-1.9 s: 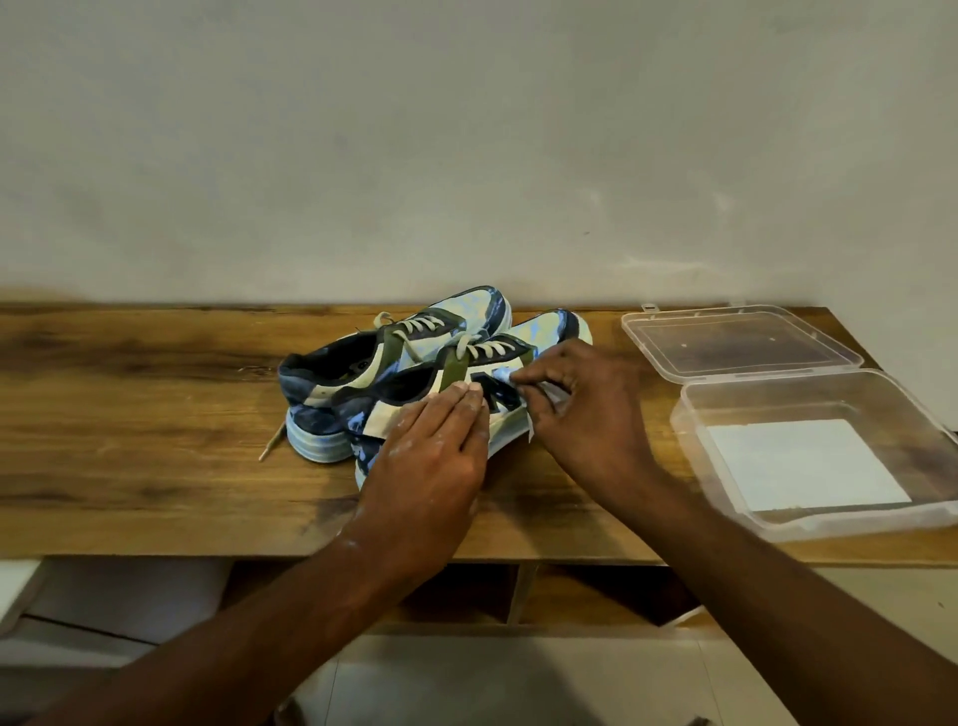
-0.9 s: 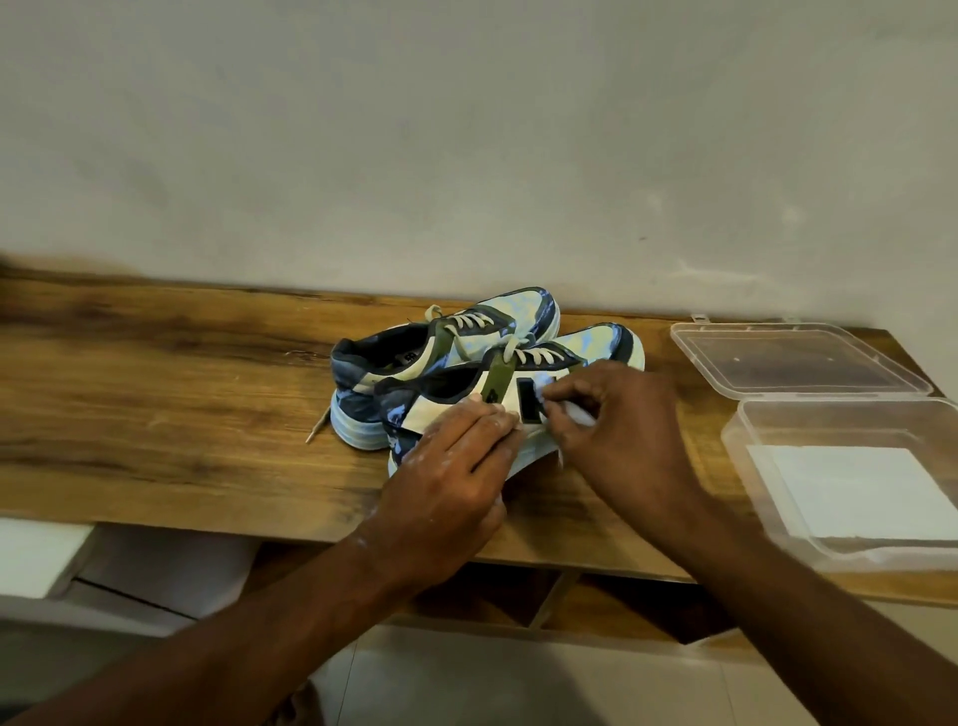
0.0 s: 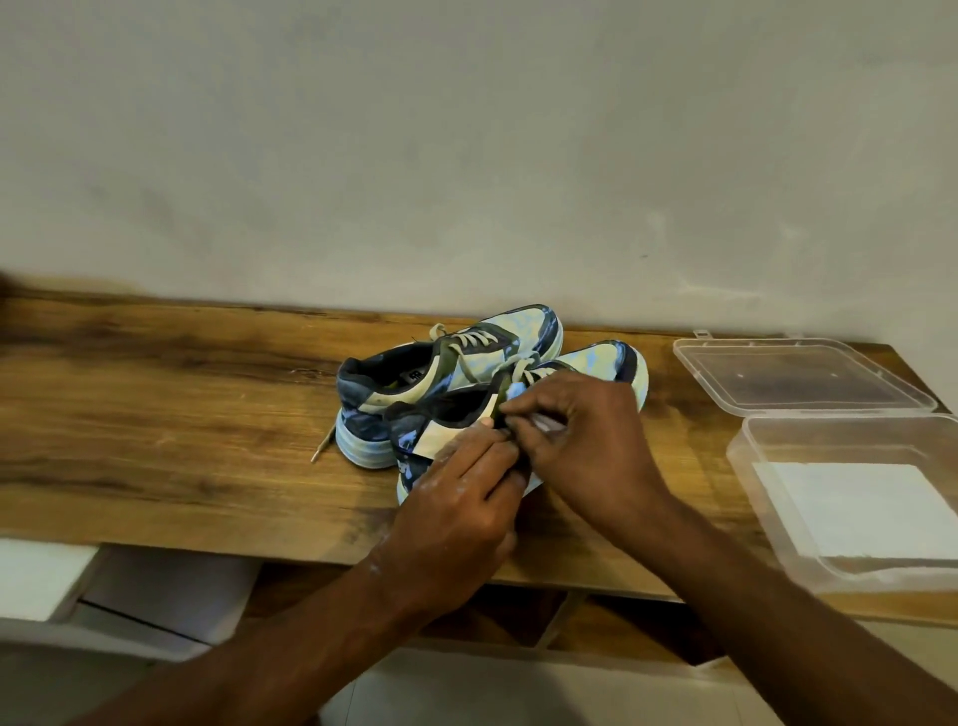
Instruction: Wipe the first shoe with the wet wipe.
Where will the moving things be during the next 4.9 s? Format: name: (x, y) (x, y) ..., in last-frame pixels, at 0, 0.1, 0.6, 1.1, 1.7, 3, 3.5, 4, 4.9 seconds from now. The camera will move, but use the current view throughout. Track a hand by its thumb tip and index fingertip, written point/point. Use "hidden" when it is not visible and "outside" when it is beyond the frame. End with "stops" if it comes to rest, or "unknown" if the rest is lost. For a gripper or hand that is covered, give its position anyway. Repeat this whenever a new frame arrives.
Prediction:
green, cream and black sneaker: (512, 410) (508, 412) (515, 417) (517, 420) (512, 408) (511, 415) (508, 415) (511, 418) (522, 430)
blue-stained white wet wipe: (530, 410) (536, 407) (546, 395) (553, 381) (542, 432) (580, 407) (565, 422) (568, 417) (606, 458)
left hand: (500, 495)/(518, 453) (499, 496)/(520, 449) (503, 494)/(529, 448) (512, 487)/(528, 453) (488, 496)/(514, 442) (485, 500)/(509, 444) (481, 500)/(511, 452) (499, 487)/(521, 459) (542, 492)/(566, 427)
right hand: (520, 423)/(506, 406) (529, 415)/(515, 398) (549, 394)/(542, 380) (554, 386)/(547, 371) (539, 454)/(518, 435) (575, 409)/(563, 395) (550, 425)/(537, 420) (553, 417)/(546, 410) (603, 439)/(600, 425)

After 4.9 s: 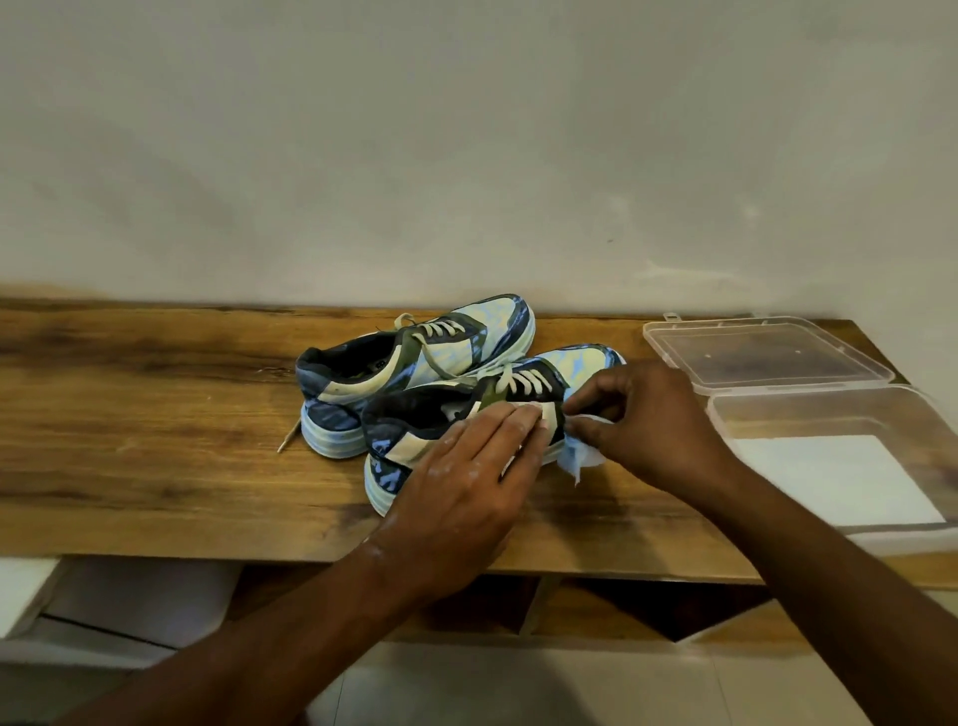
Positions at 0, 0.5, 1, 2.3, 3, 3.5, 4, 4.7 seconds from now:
green, cream and black sneaker: (491, 419) (491, 421) (481, 431) (473, 435) stops
blue-stained white wet wipe: (576, 443) (595, 425) (619, 419) (583, 382) (600, 373) (632, 382) (623, 408) (606, 439)
right hand: (572, 424)/(569, 410) (588, 414)/(580, 393) (607, 420)/(593, 407) (571, 380)/(562, 378) (603, 370)/(593, 372) (636, 368)/(621, 362) (617, 411)/(606, 396) (598, 425)/(586, 419)

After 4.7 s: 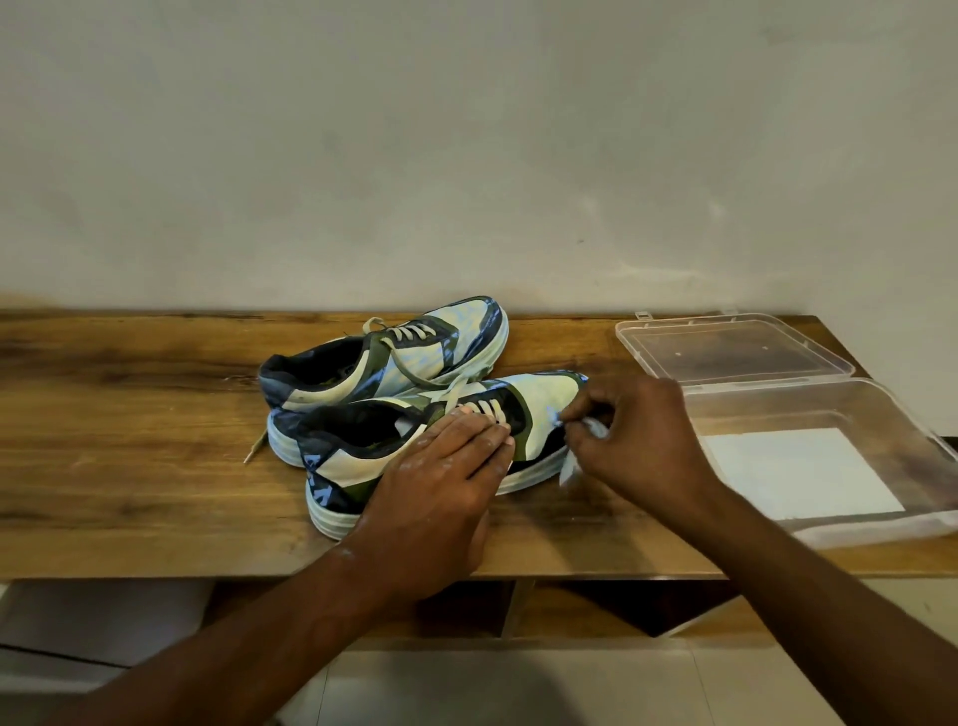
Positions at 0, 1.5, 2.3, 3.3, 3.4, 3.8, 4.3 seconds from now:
green, cream and black sneaker: (449, 446) (527, 472) (594, 421) (572, 407) (565, 399) (556, 388) (559, 392)
blue-stained white wet wipe: (581, 442) (712, 497) (630, 553) (574, 494) (539, 499) (535, 496) (530, 520)
left hand: (484, 490)/(506, 437) (524, 526)/(563, 492) (525, 463)/(548, 408) (527, 539)/(517, 430) (519, 531)/(508, 431) (534, 520)/(512, 435) (521, 520)/(507, 437)
right hand: (572, 429)/(560, 423) (662, 458)/(685, 462) (604, 524)/(602, 518) (555, 507)/(547, 493) (525, 516)/(513, 495) (519, 506)/(517, 501) (511, 541)/(510, 529)

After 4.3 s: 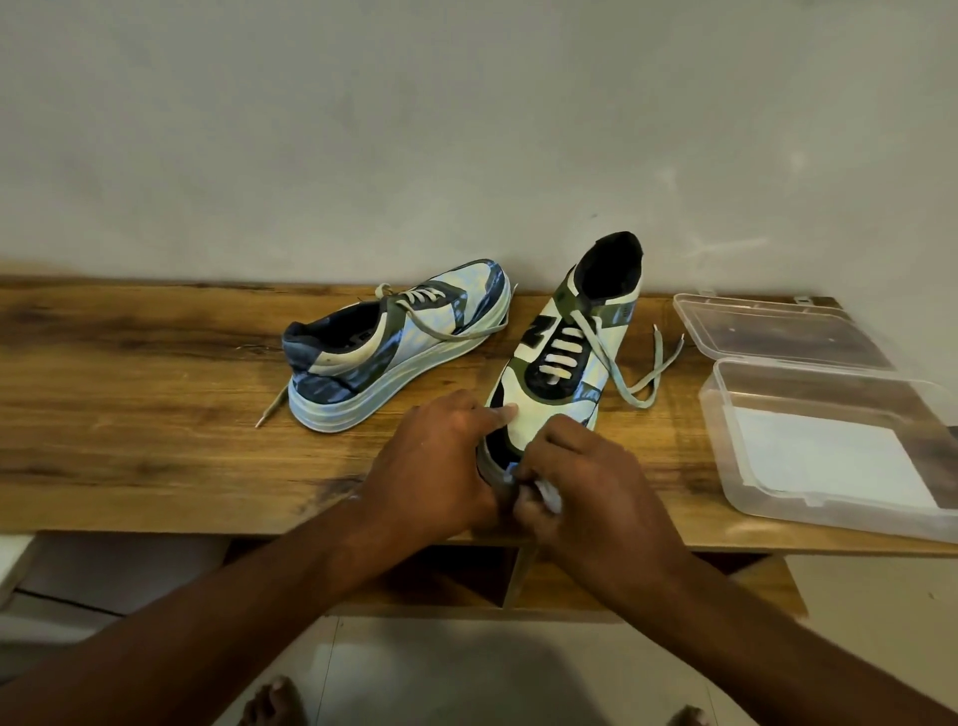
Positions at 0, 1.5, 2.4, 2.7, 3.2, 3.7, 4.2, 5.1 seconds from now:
green, cream and black sneaker: (567, 364) (567, 365) (551, 370) (547, 377) stops
blue-stained white wet wipe: (536, 486) (581, 410) (550, 418) (558, 417) (548, 433) (578, 398) (593, 375) (554, 403)
left hand: (527, 487)/(514, 408) (538, 491)/(519, 386) (534, 471)/(478, 395) (514, 489)/(476, 353) (508, 487)/(475, 358) (504, 489)/(470, 358) (533, 440)/(480, 379) (518, 445)/(473, 375)
right hand: (516, 507)/(515, 494) (565, 410)/(559, 395) (543, 423)/(536, 408) (556, 410)/(551, 390) (535, 426)/(542, 422) (573, 393)/(573, 389) (586, 374)/(582, 362) (536, 418)/(531, 404)

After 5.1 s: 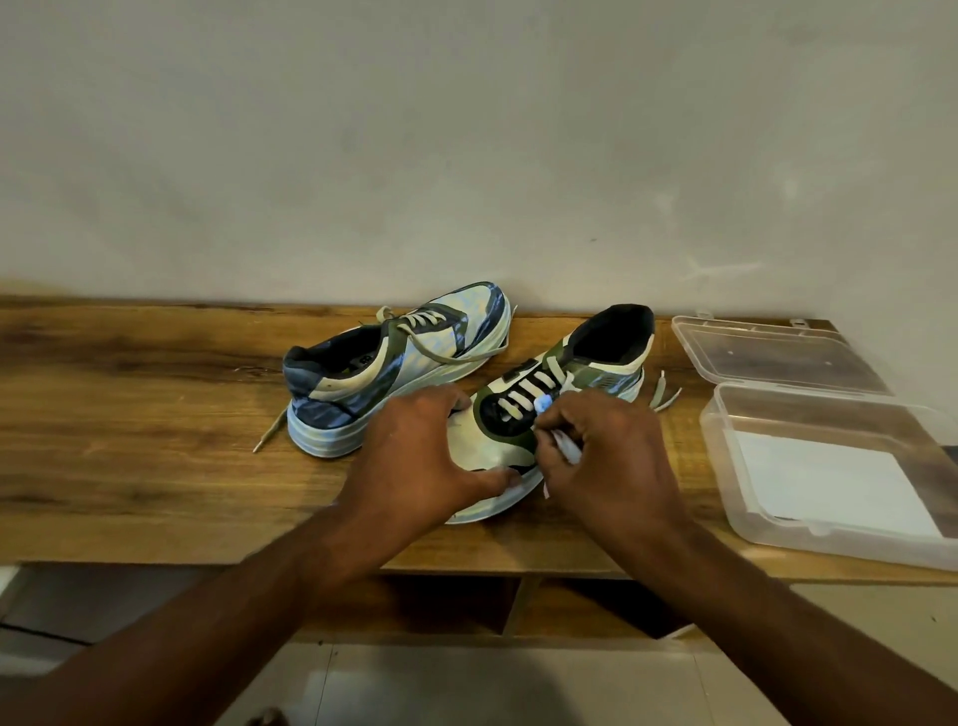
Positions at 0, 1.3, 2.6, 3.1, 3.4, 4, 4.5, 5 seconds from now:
blue-stained white wet wipe: (557, 431) (558, 474) (643, 401) (593, 420) (650, 400) (570, 423) (628, 412) (627, 404)
left hand: (521, 474)/(475, 401) (526, 479)/(481, 412) (536, 492)/(490, 407) (555, 492)/(501, 407) (556, 490)/(502, 402) (555, 490)/(505, 414) (557, 477)/(501, 403) (541, 497)/(549, 405)
right hand: (539, 445)/(534, 432) (525, 440)/(552, 450) (644, 382)/(647, 361) (578, 439)/(569, 413) (644, 408)/(642, 392) (560, 440)/(551, 414) (628, 412)/(634, 396) (631, 379)/(635, 369)

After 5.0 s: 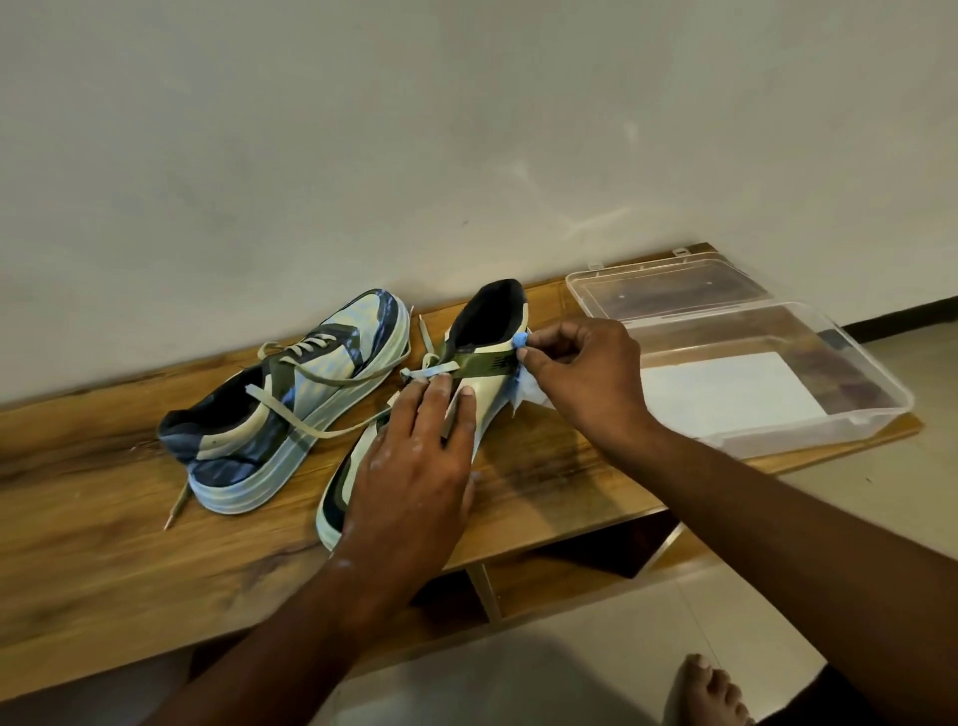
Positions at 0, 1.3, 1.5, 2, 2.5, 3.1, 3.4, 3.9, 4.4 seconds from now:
green, cream and black sneaker: (440, 410) (398, 406) (388, 405) (391, 399) (391, 402) (400, 392) (400, 397) (394, 399) (390, 400)
blue-stained white wet wipe: (525, 374) (478, 344) (457, 349) (458, 338) (459, 342) (495, 323) (477, 324) (462, 327) (447, 332)
left hand: (467, 486)/(451, 396) (386, 403)/(394, 357) (408, 402)/(382, 354) (433, 434)/(391, 356) (434, 437)/(396, 356) (431, 421)/(433, 360) (419, 442)/(422, 382) (418, 441)/(423, 387) (423, 444)/(428, 390)
right hand: (523, 349)/(524, 338) (487, 353)/(472, 332) (462, 354)/(444, 336) (463, 347)/(454, 327) (464, 354)/(446, 345) (491, 331)/(478, 320) (484, 333)/(469, 315) (473, 335)/(456, 329) (466, 345)/(444, 332)

